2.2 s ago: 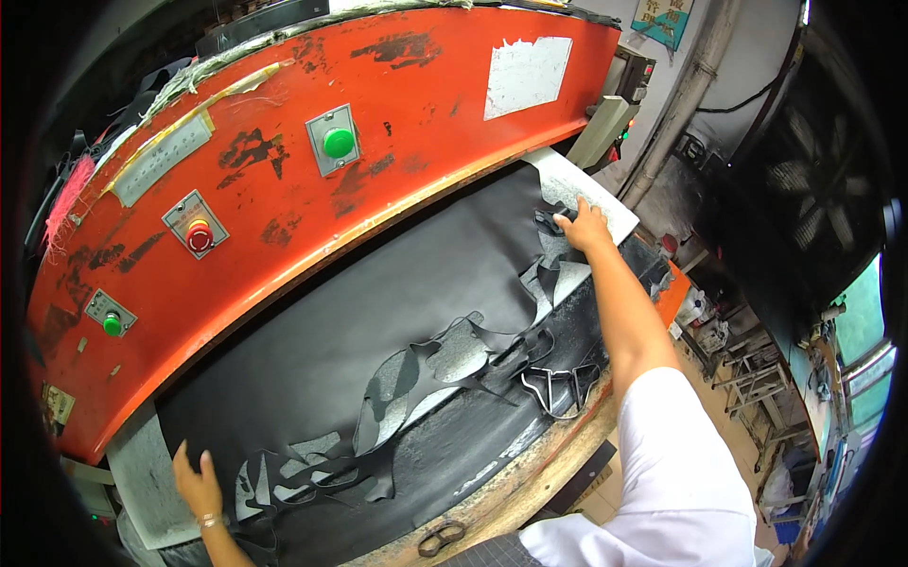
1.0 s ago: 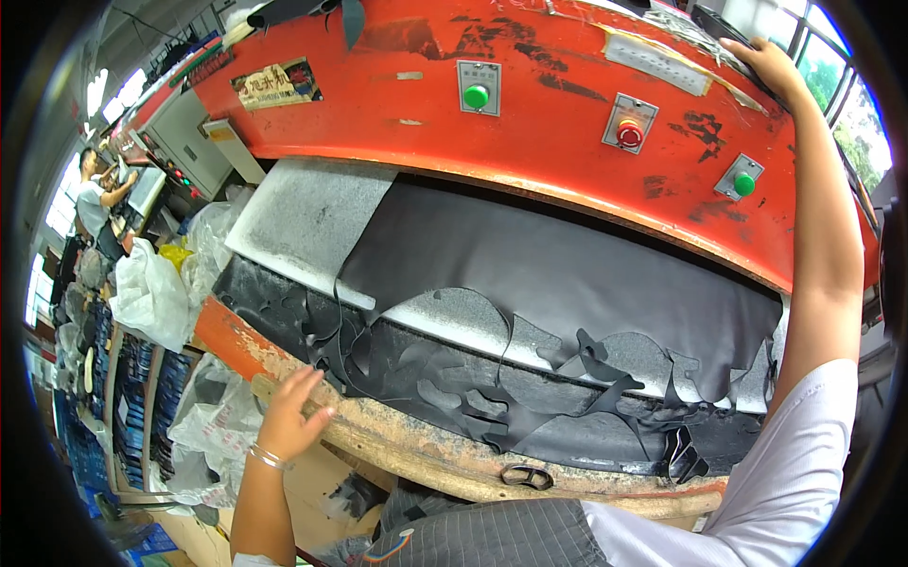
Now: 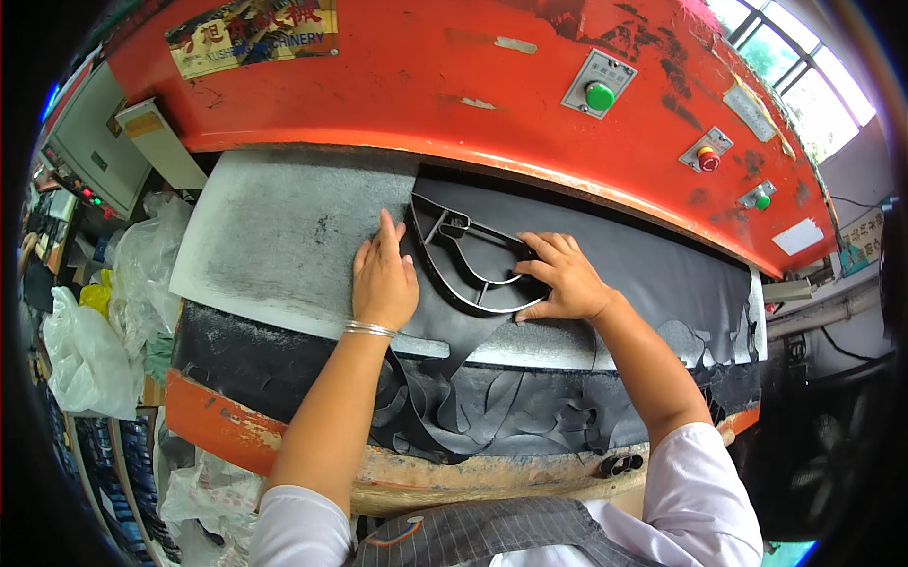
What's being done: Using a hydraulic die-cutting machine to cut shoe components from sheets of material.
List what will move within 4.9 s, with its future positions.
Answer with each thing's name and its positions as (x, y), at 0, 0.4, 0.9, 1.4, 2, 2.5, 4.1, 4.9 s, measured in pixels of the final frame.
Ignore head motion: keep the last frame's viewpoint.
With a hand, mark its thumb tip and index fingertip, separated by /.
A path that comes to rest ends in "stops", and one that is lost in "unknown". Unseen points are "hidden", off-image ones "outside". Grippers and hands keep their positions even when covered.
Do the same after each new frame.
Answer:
large arched steel cutting die: (475, 262) (480, 255) (469, 251) hidden hidden (465, 251) (616, 349) (527, 272)
black leather sheet: (610, 262) (610, 262) (596, 281) (574, 275) stops
sliding press table with white cutting board: (490, 366) (490, 366) (502, 356) (603, 361) (538, 341) (490, 353) (519, 387) (519, 387)
curved black leather cut piece: hidden hidden hidden hidden hidden hidden (456, 494) (425, 467)
left hand: (404, 258)/(380, 207) (389, 228)/(375, 176) (371, 222)/(363, 178) (654, 207)/(609, 236) (474, 434)/(465, 428) (474, 465)/(457, 454) (459, 494)/(423, 487) (411, 284)/(406, 275)
right hand: (522, 321)/(517, 267) (521, 307)/(548, 266) (517, 300)/(545, 260) (801, 240)/(801, 245) (519, 456)/(522, 417) (497, 478)/(493, 444) (662, 348)/(669, 344) (572, 337)/(594, 290)

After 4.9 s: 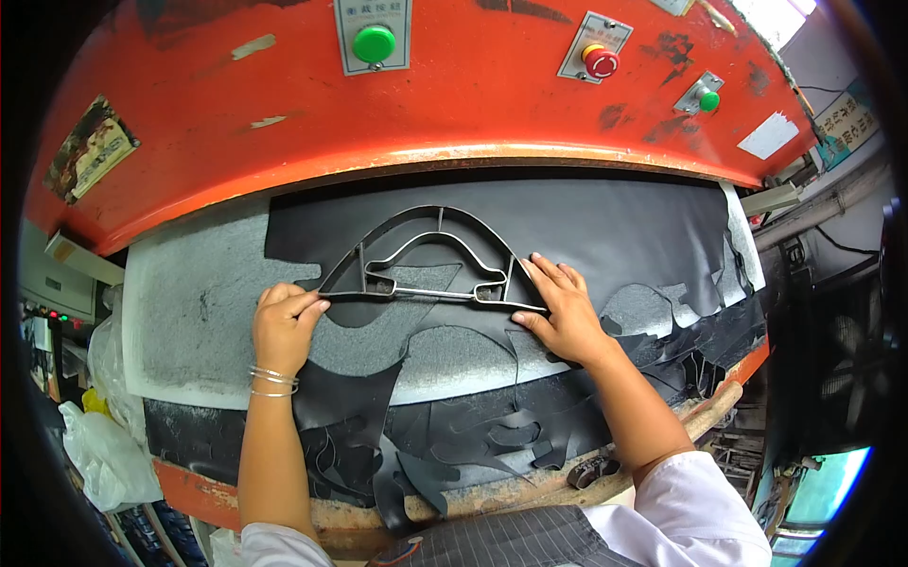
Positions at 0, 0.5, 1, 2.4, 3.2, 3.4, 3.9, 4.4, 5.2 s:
large arched steel cutting die: (436, 262) (430, 264) (439, 268) (439, 268) (507, 511) (596, 429) (679, 283) (562, 260) (569, 266)
sliding press table with white cutting board: (461, 394) (461, 394) (461, 394) (452, 334) (489, 354) stops
curved black leather cut piece: hidden hidden hidden hidden (465, 525) (492, 505) (531, 473) (448, 467) (448, 467)
left hand: (321, 307)/(315, 299) (315, 303)/(309, 297) (300, 296)/(290, 287) (476, 532)/(467, 507) (441, 563)/(494, 520) (625, 514)/(605, 457) (504, 474)/(505, 470) (542, 355)/(513, 328) (532, 328)/(526, 312)
right hand: (514, 320)/(527, 260) (512, 327)/(522, 266) (611, 270)/(628, 217) (488, 441)/(486, 387) (549, 496)/(531, 503) (591, 542)/(598, 493) (687, 383)/(694, 369) (614, 307)/(605, 296) (602, 313)/(620, 287)

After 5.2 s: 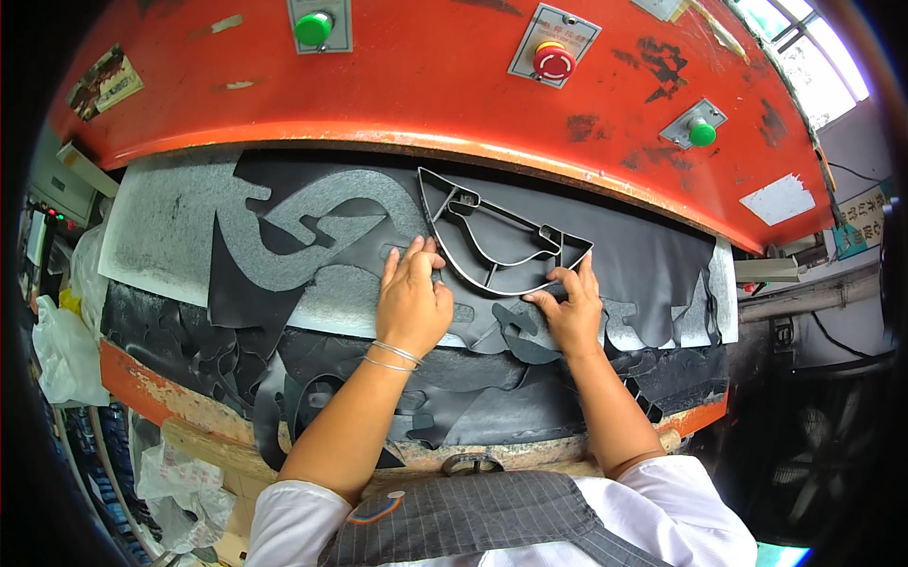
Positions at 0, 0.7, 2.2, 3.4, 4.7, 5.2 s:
large arched steel cutting die: (499, 238) hidden (471, 257) (554, 223) (565, 256) hidden
curved black leather cut piece: hidden hidden (448, 276) (373, 389) hidden hidden
left hand: (439, 284)/(436, 265) (250, 89)/(245, 125) (395, 313)/(432, 305) (350, 355)/(315, 321) (430, 236)/(419, 226) (323, 232)/(303, 263)
right hand: (527, 297)/(553, 275) (760, 142)/(787, 133) (483, 331)/(483, 259) (585, 217)/(592, 218) (620, 283)/(640, 245) (652, 265)/(661, 261)

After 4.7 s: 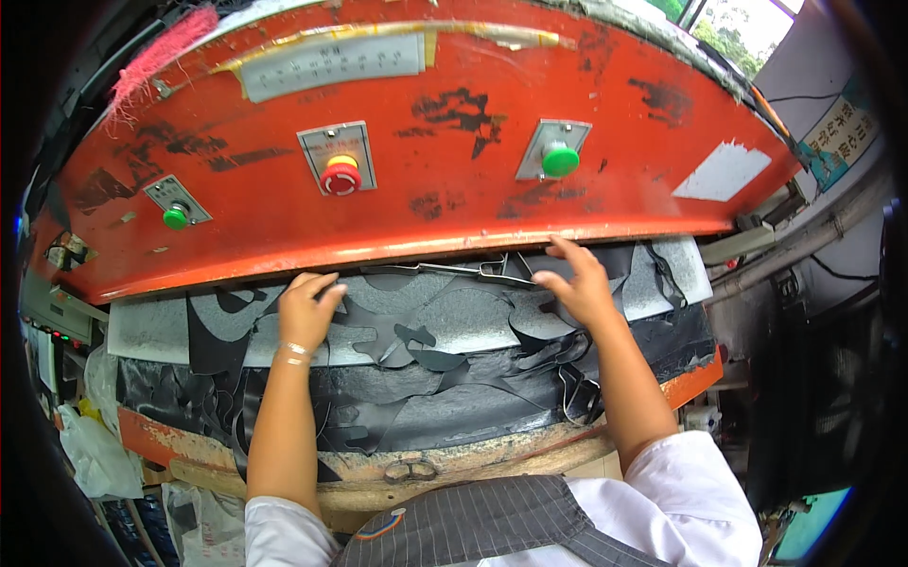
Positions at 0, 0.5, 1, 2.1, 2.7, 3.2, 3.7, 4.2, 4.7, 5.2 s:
large arched steel cutting die: (468, 268) hidden hidden (436, 203) (566, 198) (575, 190) (558, 210) (565, 213) (567, 206) (567, 206)
black leather sheet: (433, 283) (433, 283) (433, 283) (433, 283) (433, 283) (433, 283) (433, 283) (433, 283) (462, 234) (498, 174)
sliding press table with white cutting board: (418, 361) (418, 361) (426, 327) (511, 301) (511, 301) (511, 301) (511, 301) (511, 301) (498, 303) (533, 309)
curved black leather cut piece: hidden hidden hidden (381, 229) (539, 226) (427, 339) (411, 337) stops
left hand: (334, 282)/(326, 275) (223, 297)/(221, 323) (376, 455)/(365, 455) (339, 176)/(394, 217) (554, 266)/(558, 250) (405, 347)/(360, 329) (509, 246)/(500, 230) (513, 252)/(510, 238) (508, 251)/(501, 231) (165, 243)/(144, 216)
right hand: (536, 279)/(551, 232) (517, 252)/(538, 243) (476, 456)/(478, 439) (465, 237)/(444, 212) (572, 330)/(561, 284) (598, 246)/(590, 237) (589, 241)/(587, 209) (593, 244)/(605, 221) (602, 234)/(614, 198) (550, 158)/(577, 142)

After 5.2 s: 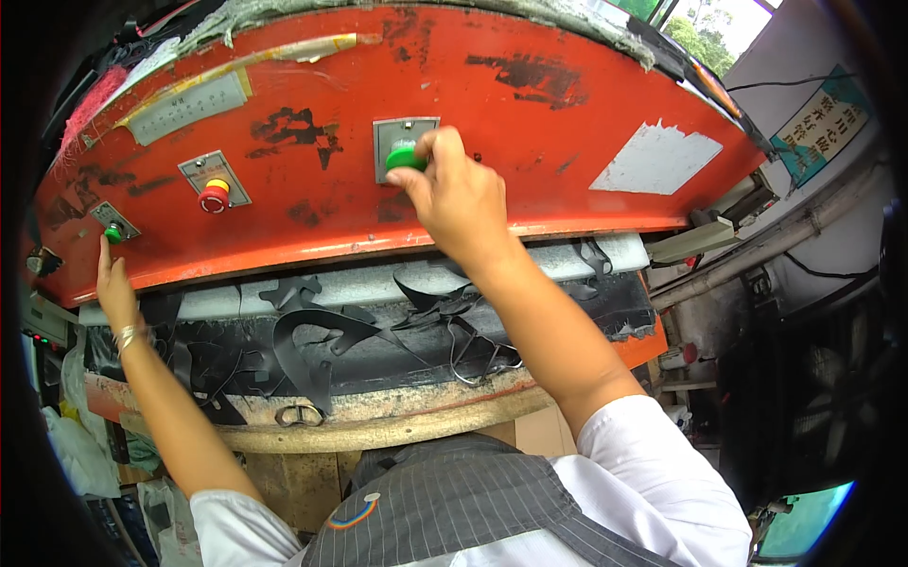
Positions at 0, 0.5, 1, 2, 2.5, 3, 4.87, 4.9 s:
large arched steel cutting die: (465, 216) (465, 216) (465, 216) (423, 263) (449, 256) (488, 198) (509, 190) (508, 189)
sliding press table with white cutting board: (369, 329) (404, 331) (430, 294) (482, 283) stops
curved black leather cut piece: hidden hidden hidden (418, 332) (300, 301) hidden hidden hidden
left hand: (121, 258)/(106, 236) (427, 417)/(423, 405) (423, 401)/(413, 401) (343, 297)/(371, 276) (280, 303)/(300, 326) (361, 266)/(349, 245) (426, 247)/(426, 235) (427, 248)/(428, 236)
right hand: (393, 180)/(424, 160) (448, 427)/(444, 404) (456, 339)/(453, 307) (405, 284)/(394, 237) (484, 190)/(496, 180) (516, 178)/(528, 173) (572, 213)/(563, 191) (573, 214)/(564, 192)

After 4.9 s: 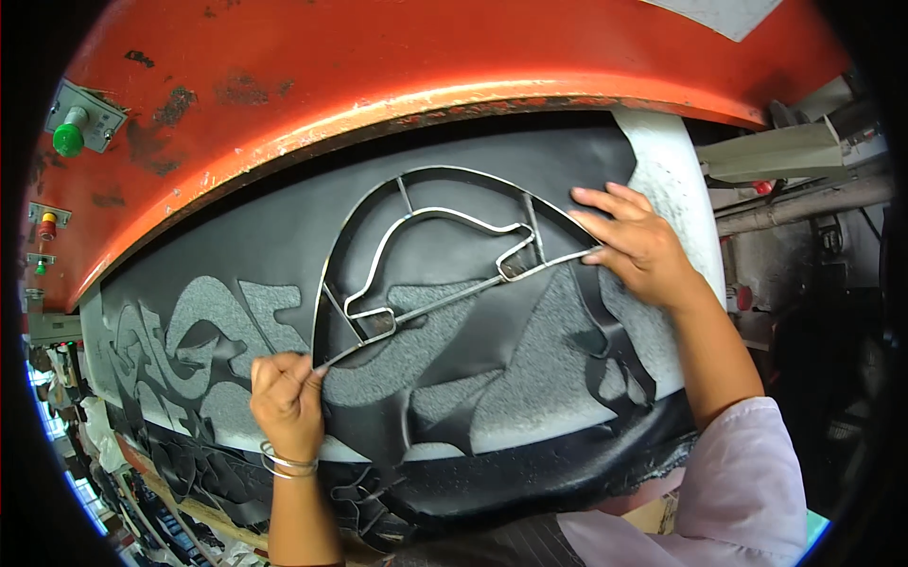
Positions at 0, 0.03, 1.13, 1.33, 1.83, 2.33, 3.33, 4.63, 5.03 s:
large arched steel cutting die: (433, 255) (430, 255) (436, 247) (441, 243) (436, 241) (444, 237) (439, 238) (433, 250) (439, 253)
left hand: (318, 365)/(308, 354) (318, 367)/(309, 358) (292, 371)/(287, 369) (294, 370)/(289, 361) (291, 361)/(287, 355) (296, 354)/(293, 349) (295, 369)/(290, 365) (306, 379)/(296, 380) (312, 375)/(304, 375)
right hand: (585, 257)/(568, 213) (587, 261)/(570, 217) (587, 283)/(569, 238) (591, 282)/(573, 240) (579, 269)/(561, 223) (583, 256)/(567, 212) (593, 260)/(576, 214) (598, 279)/(580, 233) (606, 276)/(586, 230)

